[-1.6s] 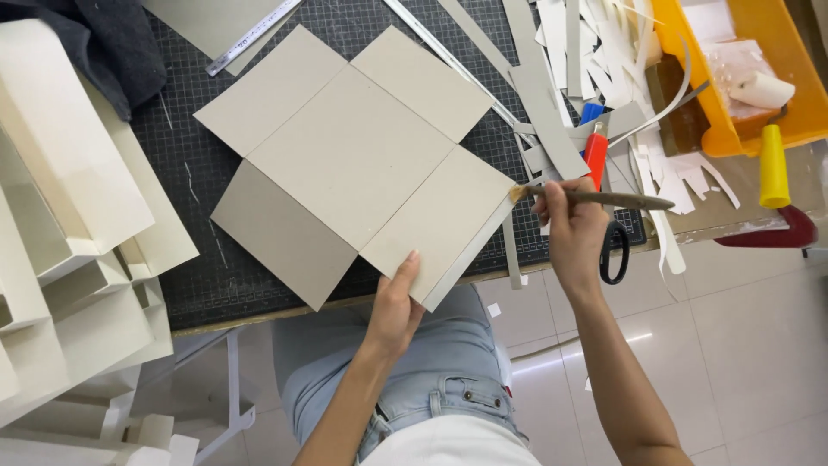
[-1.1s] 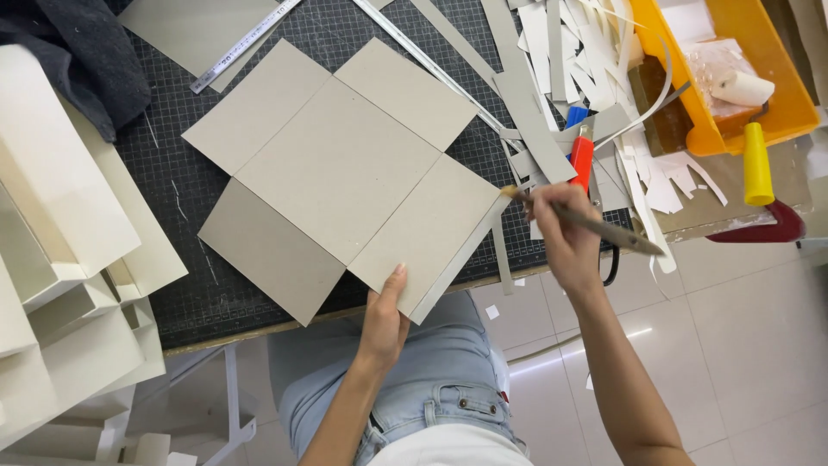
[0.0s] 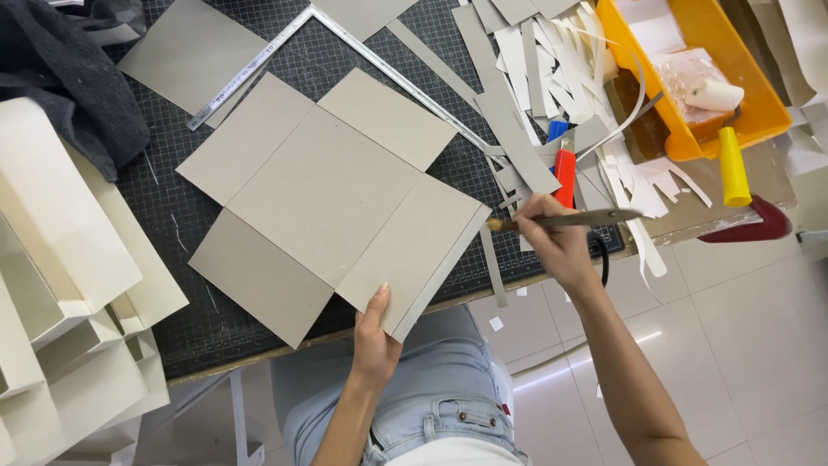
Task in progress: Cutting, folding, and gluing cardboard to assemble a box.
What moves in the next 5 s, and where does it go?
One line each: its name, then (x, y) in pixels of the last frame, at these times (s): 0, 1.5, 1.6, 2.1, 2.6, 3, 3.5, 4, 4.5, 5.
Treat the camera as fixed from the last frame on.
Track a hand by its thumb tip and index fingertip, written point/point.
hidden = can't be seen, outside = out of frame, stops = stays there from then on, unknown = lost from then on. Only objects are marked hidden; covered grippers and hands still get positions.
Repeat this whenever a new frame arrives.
cross-shaped grey cardboard box blank: (326, 194) (320, 194) (320, 199) (317, 196) (316, 197) (317, 194) (316, 194) (317, 189) (317, 189) (298, 231)
wooden-handled glue brush: (564, 220) (559, 220) (510, 253) (479, 313) (545, 192) (579, 180) (555, 174) (466, 350) (467, 369) (712, 133)
left hand: (383, 283)/(397, 277) (382, 279)/(395, 272) (383, 279)/(397, 273) (386, 282)/(403, 279) (384, 284)/(399, 278) (383, 282)/(399, 275) (382, 281)/(399, 272) (387, 273)/(407, 262) (388, 272)/(417, 257) (341, 339)/(354, 355)
right hand: (517, 218)/(516, 222) (507, 211)/(502, 217) (474, 237)/(473, 242) (441, 298)/(441, 304) (506, 190)/(505, 207) (523, 179)/(519, 192) (513, 177)/(515, 187) (427, 325)/(429, 323) (432, 336)/(432, 337) (722, 127)/(698, 102)

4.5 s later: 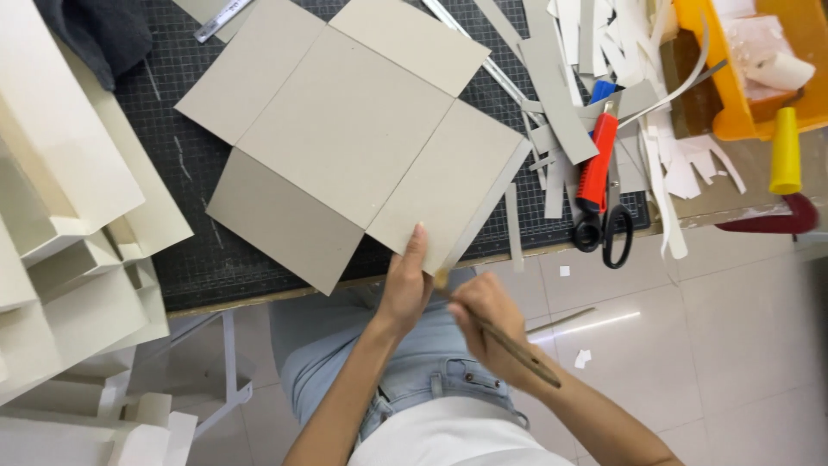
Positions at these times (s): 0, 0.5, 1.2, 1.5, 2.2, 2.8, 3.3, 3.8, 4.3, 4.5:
cross-shaped grey cardboard box blank: (347, 124) (319, 170) (326, 171) (339, 158) (192, 42) (261, 82) (380, 171) (380, 158) (377, 162) (374, 162)
wooden-handled glue brush: (498, 333) (780, 110) (766, 111) stops
blue and black plastic scraper: (602, 92) (602, 92) (602, 92) (618, 98) (746, 6) (531, 98) (382, 83) outside (252, 79) (308, 17)
left hand: (416, 225)/(447, 212) (359, 289)/(367, 306) (368, 290)/(391, 272) (278, 291)/(272, 260) outside outside (283, 102)/(261, 77) (293, 114)/(292, 109) stops
right hand: (459, 296)/(459, 297) (793, 105)/(773, 73) (644, 69)/(642, 94) (629, 95)/(638, 113) (788, 7)/outside (530, 105)/(553, 66) (374, 97)/(397, 42) (347, 19)/outside (280, 92)/(262, 37) (318, 57)/outside

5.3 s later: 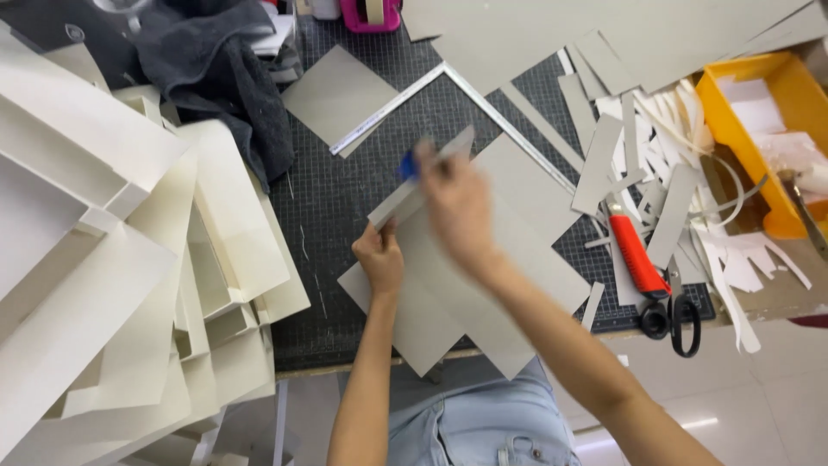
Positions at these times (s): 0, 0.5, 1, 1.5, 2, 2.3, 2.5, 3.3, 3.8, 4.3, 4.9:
cross-shaped grey cardboard box blank: (459, 259) (469, 255) (448, 262) (452, 246) (449, 245) (452, 248) (450, 247) (449, 243) (449, 241) (451, 237) (426, 161)
blue and black plastic scraper: (415, 164) (427, 176) (532, 186) (551, 202) (551, 202) (551, 202) (551, 202) (551, 202) (551, 202) (551, 202) (562, 191)
left hand: (394, 214)/(392, 212) (395, 219)/(396, 217) (388, 182)/(390, 172) (386, 173)/(366, 153) (418, 157)/(427, 153) (426, 162)/(428, 159) (414, 164)/(418, 161) (387, 152)/(384, 154) (380, 153)/(378, 159) (373, 162)/(378, 163) (346, 79)/(340, 60)
right hand: (433, 167)/(430, 137) (445, 180)/(430, 151) (529, 183)/(529, 164) (444, 155)/(435, 150) (439, 154)/(432, 155) (472, 147)/(457, 151) (476, 154)/(455, 155) (480, 137)/(482, 137) (480, 137)/(483, 140) (485, 136)/(485, 147) (556, 208)/(565, 189)

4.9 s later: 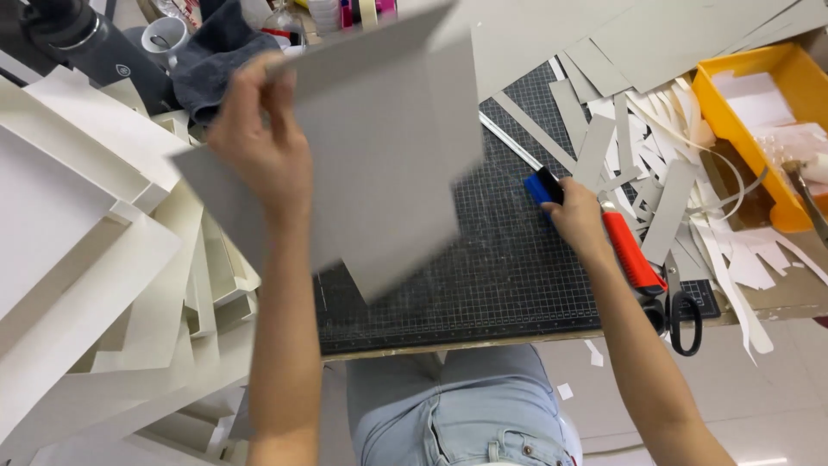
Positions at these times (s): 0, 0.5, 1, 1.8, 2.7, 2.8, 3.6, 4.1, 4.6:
cross-shaped grey cardboard box blank: (369, 149) (401, 202) (404, 202) (402, 199) (400, 203) (401, 202) (397, 197) stops
blue and black plastic scraper: (543, 189) (566, 203) (540, 238) (511, 222) (513, 234) (507, 237) (471, 259) (474, 264) (491, 263)
left hand: (290, 82)/(292, 68) (470, 290)/(473, 281) (515, 242)/(482, 201) (500, 234)/(486, 198) (492, 236)/(483, 202) (481, 233)/(478, 199) (442, 220)/(441, 190) stops
right hand: (542, 207)/(552, 189) (571, 222)/(571, 183) (541, 248)/(543, 218) (521, 229)/(523, 205) (520, 244)/(522, 218) (515, 250)/(517, 223) (476, 270)/(488, 246) (474, 278)/(484, 253) (496, 277)/(495, 253)

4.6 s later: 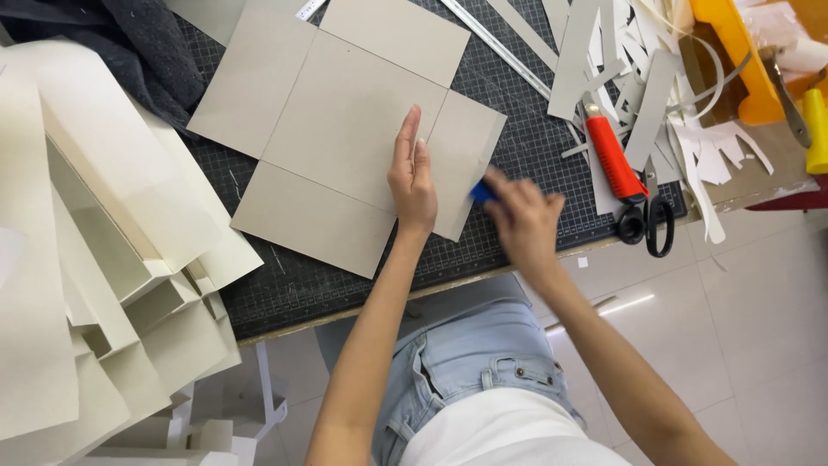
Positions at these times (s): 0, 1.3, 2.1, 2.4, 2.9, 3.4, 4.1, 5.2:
cross-shaped grey cardboard box blank: (354, 123) (340, 123) (343, 121) (344, 115) (348, 120) (347, 118) (354, 124) (517, 213)
blue and black plastic scraper: (484, 193) (493, 109) (485, 70) (491, 98) (478, 187) (489, 50) (479, 129) outside
left hand: (418, 142)/(412, 108) (443, 158)/(439, 114) (434, 157)/(433, 108) (424, 142)/(415, 103) (414, 140)/(406, 99) (419, 141)/(417, 107) (418, 148)/(408, 108) (449, 351)/(454, 314)
right hand: (485, 207)/(484, 180) (491, 128)/(489, 102) (484, 88)/(480, 65) (479, 125)/(482, 90) (470, 202)/(467, 170) (485, 72)/(480, 36) (483, 143)/(472, 119) outside

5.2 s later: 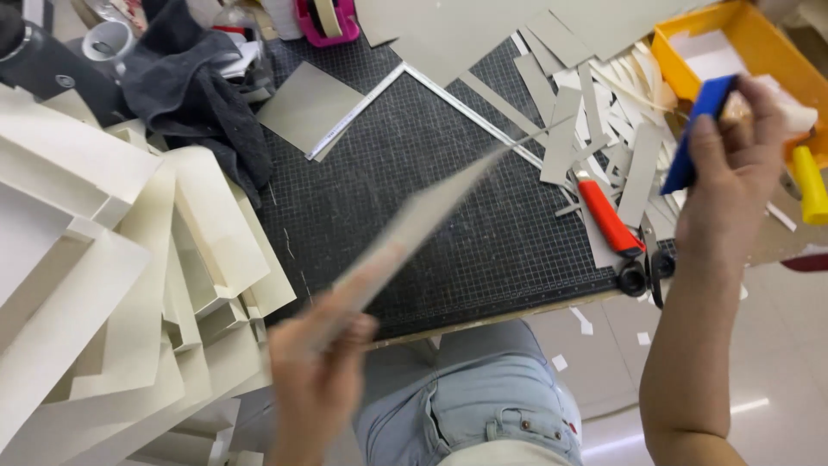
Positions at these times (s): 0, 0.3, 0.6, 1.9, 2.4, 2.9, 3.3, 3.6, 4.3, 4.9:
cross-shaped grey cardboard box blank: (414, 227) (441, 263) (431, 272) (432, 268) (437, 271) (440, 270) (439, 265) (433, 266) (438, 258) (438, 256)
blue and black plastic scraper: (696, 132) (628, 110) (411, 164) (437, 145) (407, 166) (460, 145) (537, 147) (542, 169) stops
left hand: (363, 312)/(375, 293) (342, 208)/(340, 229) (366, 243)/(371, 235) (375, 241)/(386, 226) (371, 237)/(378, 225) (369, 236)/(376, 226) (363, 218)/(360, 223) (367, 226)/(367, 215) (395, 371)/(380, 310) (388, 334)/(394, 326)
right hand: (697, 122)/(738, 86) (623, 105)/(659, 50) (423, 171)/(425, 135) (454, 161)/(435, 144) (417, 179)/(398, 163) (456, 147)/(450, 148) (520, 160)/(532, 137) (388, 198)/(371, 179) (529, 177)/(541, 194) (538, 332)/(505, 325)

